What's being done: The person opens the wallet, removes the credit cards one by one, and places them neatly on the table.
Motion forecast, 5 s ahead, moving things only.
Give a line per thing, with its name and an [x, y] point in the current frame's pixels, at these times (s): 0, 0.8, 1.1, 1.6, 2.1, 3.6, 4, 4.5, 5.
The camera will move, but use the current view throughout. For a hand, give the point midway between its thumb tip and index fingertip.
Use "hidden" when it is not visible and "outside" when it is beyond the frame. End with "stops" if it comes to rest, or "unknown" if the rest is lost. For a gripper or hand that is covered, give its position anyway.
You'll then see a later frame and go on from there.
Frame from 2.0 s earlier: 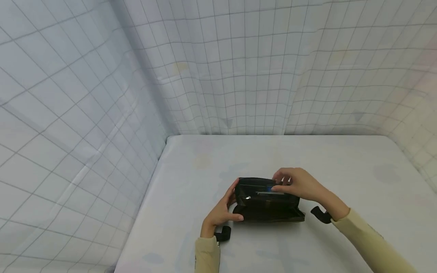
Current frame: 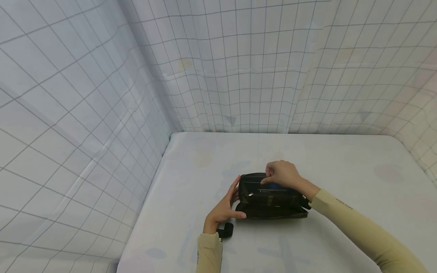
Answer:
plain black card: [258, 180] [257, 179] [257, 179] [257, 180] [256, 180] [257, 178] [257, 177] [258, 175] [259, 170]
right hand: [258, 181] [259, 182] [259, 183] [260, 185] [259, 185] [259, 178] [259, 176] [259, 172] [261, 168]

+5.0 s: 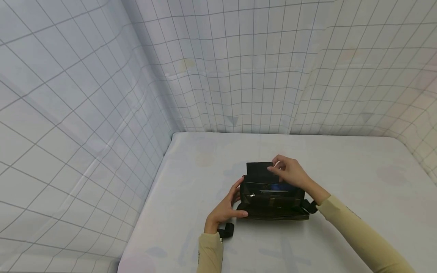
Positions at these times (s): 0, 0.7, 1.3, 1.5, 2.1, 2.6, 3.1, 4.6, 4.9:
plain black card: [261, 171] [267, 166] [278, 162] [282, 160] [294, 163] [305, 170] [311, 175] [316, 182] [316, 182]
right hand: [262, 168] [268, 162] [279, 158] [284, 157] [296, 159] [306, 164] [312, 171] [318, 179] [318, 180]

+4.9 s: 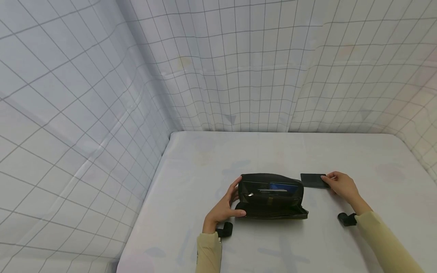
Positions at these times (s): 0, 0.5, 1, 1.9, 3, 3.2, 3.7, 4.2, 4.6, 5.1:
right hand: [317, 178] [317, 179] [317, 180] [318, 181] [304, 173] [293, 177] [284, 187] stops

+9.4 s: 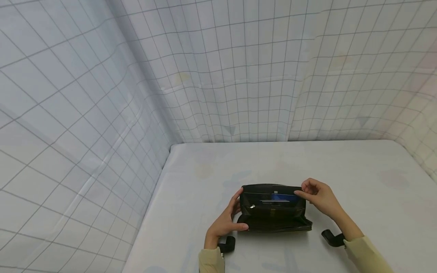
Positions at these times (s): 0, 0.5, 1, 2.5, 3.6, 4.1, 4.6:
black credit card with chip: [286, 190] [286, 188] [289, 186] [300, 179] [329, 177] [336, 182] [343, 186]
right hand: [292, 192] [292, 190] [294, 184] [305, 177] [333, 174] [341, 178] [347, 181]

